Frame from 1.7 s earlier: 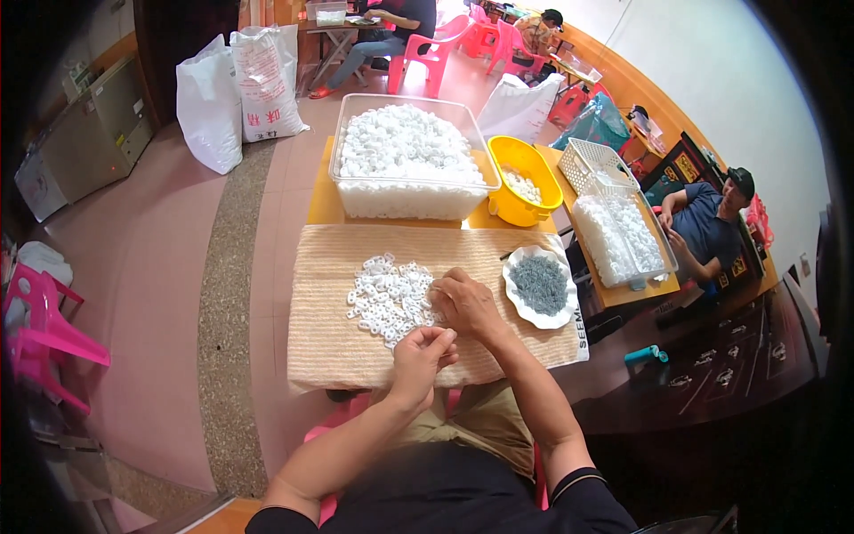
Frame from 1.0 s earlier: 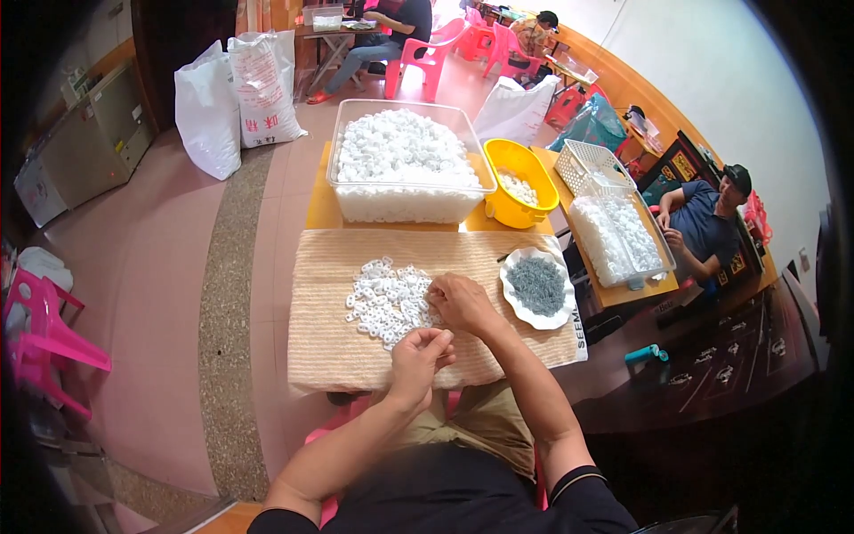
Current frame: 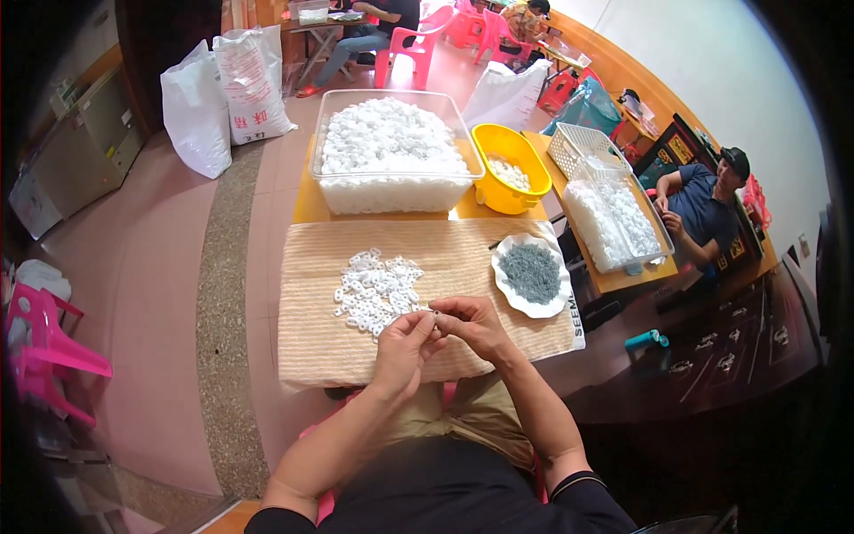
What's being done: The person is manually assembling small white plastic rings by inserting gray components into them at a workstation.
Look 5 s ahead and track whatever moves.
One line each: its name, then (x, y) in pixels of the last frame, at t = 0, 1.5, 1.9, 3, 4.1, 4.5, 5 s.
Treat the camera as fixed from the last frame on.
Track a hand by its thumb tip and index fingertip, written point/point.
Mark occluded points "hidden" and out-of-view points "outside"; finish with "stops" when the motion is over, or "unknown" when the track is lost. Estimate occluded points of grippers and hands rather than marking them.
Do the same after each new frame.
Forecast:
small white plastic ring: (435, 315) hidden hidden (445, 326) (452, 336) stops
left hand: (427, 316)/(431, 316) (434, 319)/(445, 326) (437, 322)/(449, 330) (443, 329)/(444, 331) (446, 333)/(446, 335) stops
right hand: (439, 316)/(431, 308) (446, 318)/(442, 319) (447, 321)/(441, 321) (501, 293)/(507, 285) (513, 294)/(516, 291) (513, 295)/(516, 291) (460, 339)/(454, 337)

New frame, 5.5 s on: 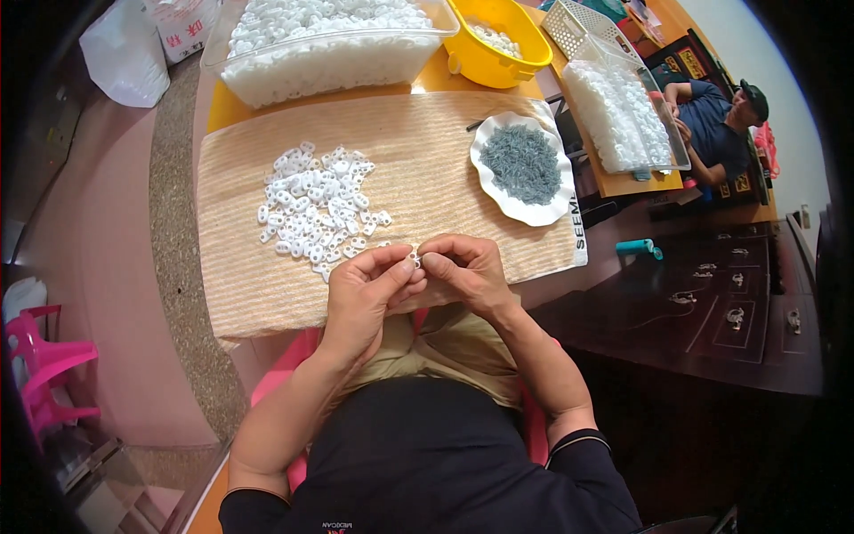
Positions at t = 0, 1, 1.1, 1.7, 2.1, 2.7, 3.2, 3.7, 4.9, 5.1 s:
small white plastic ring: (415, 258) (413, 260) (413, 260) (418, 263) (420, 258) (366, 231) (357, 225) (358, 224) (383, 240) (388, 244)
small gray metal spring: (418, 251) (416, 254) (416, 254) hidden hidden (372, 224) (363, 218) hidden hidden hidden
left hand: (406, 264)/(411, 252) (408, 265)/(410, 253) (409, 266)/(410, 253) (417, 274)/(416, 261) (417, 268)/(419, 256) (360, 238)/(361, 224) (351, 232)/(348, 217) (350, 231)/(347, 218) (376, 245)/(376, 235) (381, 249)/(380, 239)
right hand: (427, 260)/(420, 256) (425, 261)/(419, 259) (424, 262)/(419, 260) (424, 265)/(421, 272) (429, 261)/(422, 263) (374, 207)/(379, 196) (369, 207)/(374, 199) (375, 210)/(376, 200) (413, 246)/(405, 218) (412, 251)/(404, 225)

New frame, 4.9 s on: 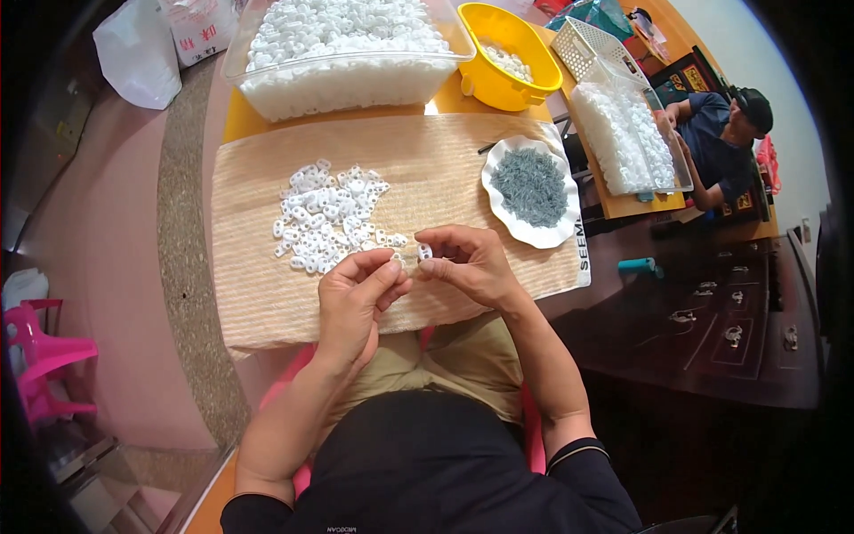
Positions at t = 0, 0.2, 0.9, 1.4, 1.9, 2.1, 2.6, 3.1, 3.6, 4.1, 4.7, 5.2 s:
small white plastic ring: (396, 259) (401, 264) (409, 269) (413, 272) (415, 273) (415, 274) (425, 282) (427, 286) (430, 289) hidden hidden hidden
white plastic shell with holes: (424, 252) (422, 256) (424, 262) (422, 268) (423, 272) (424, 273) (431, 281) (431, 285) (433, 289) hidden hidden hidden
left hand: (389, 264)/(389, 254) (394, 268)/(393, 258) (401, 272)/(400, 263) (405, 276)/(405, 266) (409, 279)/(407, 269) (411, 280)/(409, 270) (417, 286)/(415, 279) (421, 288)/(415, 280) (423, 290)/(419, 289) (421, 279)/(420, 277) (429, 289)/(430, 286) (443, 295)/(441, 292)
right hand: (424, 266)/(418, 238) (423, 270)/(416, 245) (427, 274)/(416, 249) (425, 281)/(414, 255) (424, 286)/(413, 260) (426, 288)/(415, 262) (431, 295)/(421, 271) (429, 304)/(420, 276) (429, 308)/(425, 283) (496, 172)/(493, 164) (435, 189)/(434, 178) (407, 242)/(409, 235)

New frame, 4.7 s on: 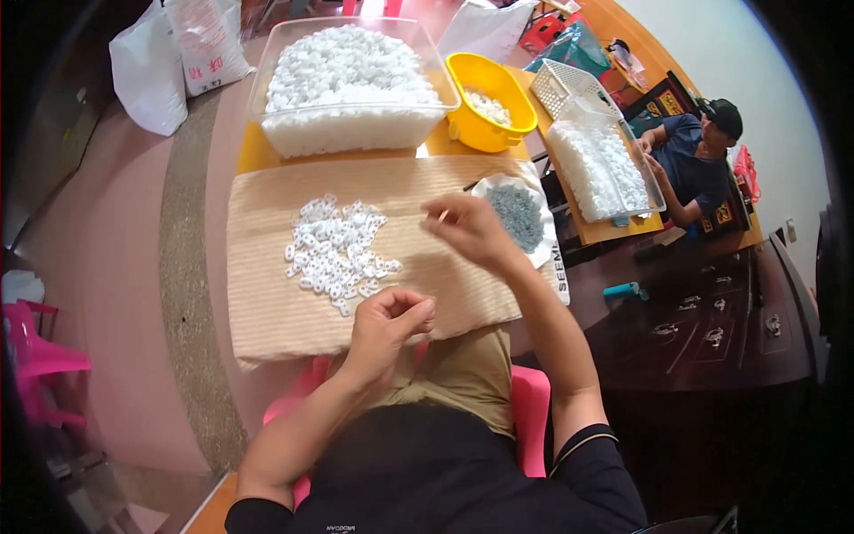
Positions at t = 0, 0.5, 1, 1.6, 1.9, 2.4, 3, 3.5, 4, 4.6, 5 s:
small white plastic ring: hidden hidden (408, 273) (413, 288) (413, 286) (415, 296) (419, 297) (423, 298) (425, 302) stops
left hand: (426, 306)/(426, 304) (438, 310)/(436, 308) (405, 283)/(402, 276) (403, 286)/(406, 281) (407, 289)/(407, 284) (405, 291)/(405, 285) (412, 297)/(414, 290) (416, 300)/(418, 292) stops
right hand: (430, 222)/(429, 213) (405, 268)/(407, 263) (417, 271)/(413, 266) (417, 297)/(409, 281) (419, 298)/(414, 284) (437, 293)/(439, 288) (487, 255)/(496, 241) (488, 254)/(493, 241) (493, 258)/(496, 249) (501, 256)/(504, 253) (510, 247)/(514, 249)

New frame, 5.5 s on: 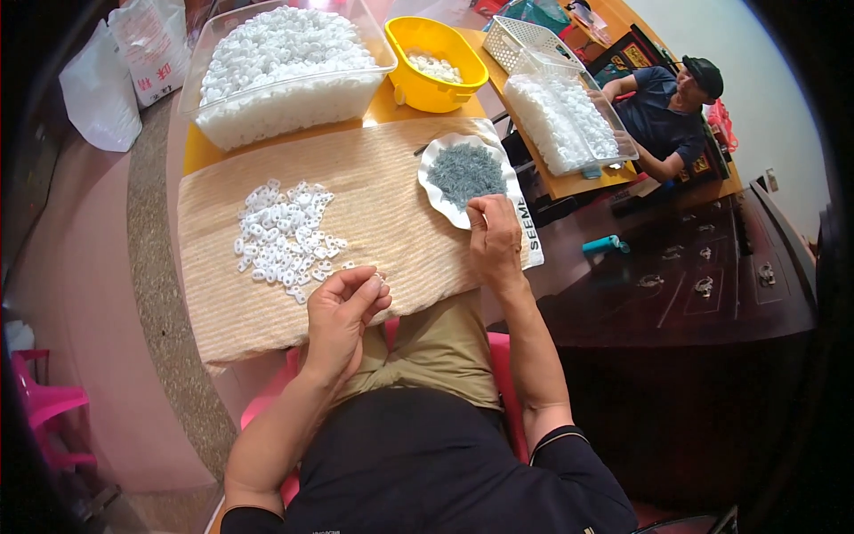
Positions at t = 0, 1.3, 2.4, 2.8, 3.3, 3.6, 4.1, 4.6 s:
small white plastic ring: (380, 278) (387, 282) (385, 283) (385, 288) (384, 279) (371, 272) (356, 267) (353, 265)
small gray metal spring: hidden (390, 277) (388, 277) hidden hidden hidden (362, 262) (359, 260)
left hand: (374, 281)/(373, 272) (380, 287)/(382, 277) (384, 289)/(384, 280) (383, 292)/(383, 283) (382, 286)/(382, 277) (369, 280)/(368, 269) (354, 271)/(353, 261) (352, 271)/(351, 260)
right hand: (472, 209)/(474, 205) (397, 281)/(398, 282) (394, 280)/(397, 283) (391, 281)/(394, 288) (393, 273)/(391, 280) (393, 248)/(387, 252) (316, 203)/(313, 191) (337, 193)/(335, 193)

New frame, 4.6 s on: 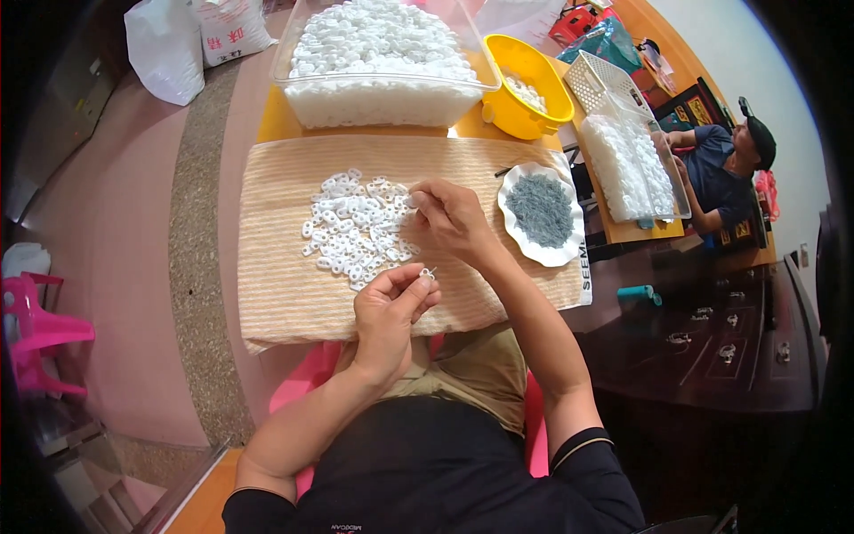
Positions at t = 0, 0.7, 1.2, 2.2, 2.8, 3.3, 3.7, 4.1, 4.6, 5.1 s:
white plastic shell with holes: (411, 200) (443, 230) (440, 239) (435, 237) (438, 245) (453, 244) (451, 246) (439, 259) (431, 268) (437, 260)
left hand: (425, 280)/(423, 268) (422, 278)/(420, 268) (419, 277)/(417, 267) (417, 275)/(414, 265) (418, 276)/(415, 266) (418, 276)/(416, 266) (415, 274)/(415, 264) (413, 271)/(414, 260) (419, 273)/(412, 257) (401, 257)/(393, 243)
right hand: (418, 198)/(415, 198) (446, 237)/(440, 224) (443, 245)/(438, 235) (442, 243)/(437, 231) (448, 251)/(448, 242) (455, 254)/(450, 233) (450, 258)/(446, 237) (442, 269)/(437, 248) (433, 280)/(432, 261) (437, 273)/(435, 254)

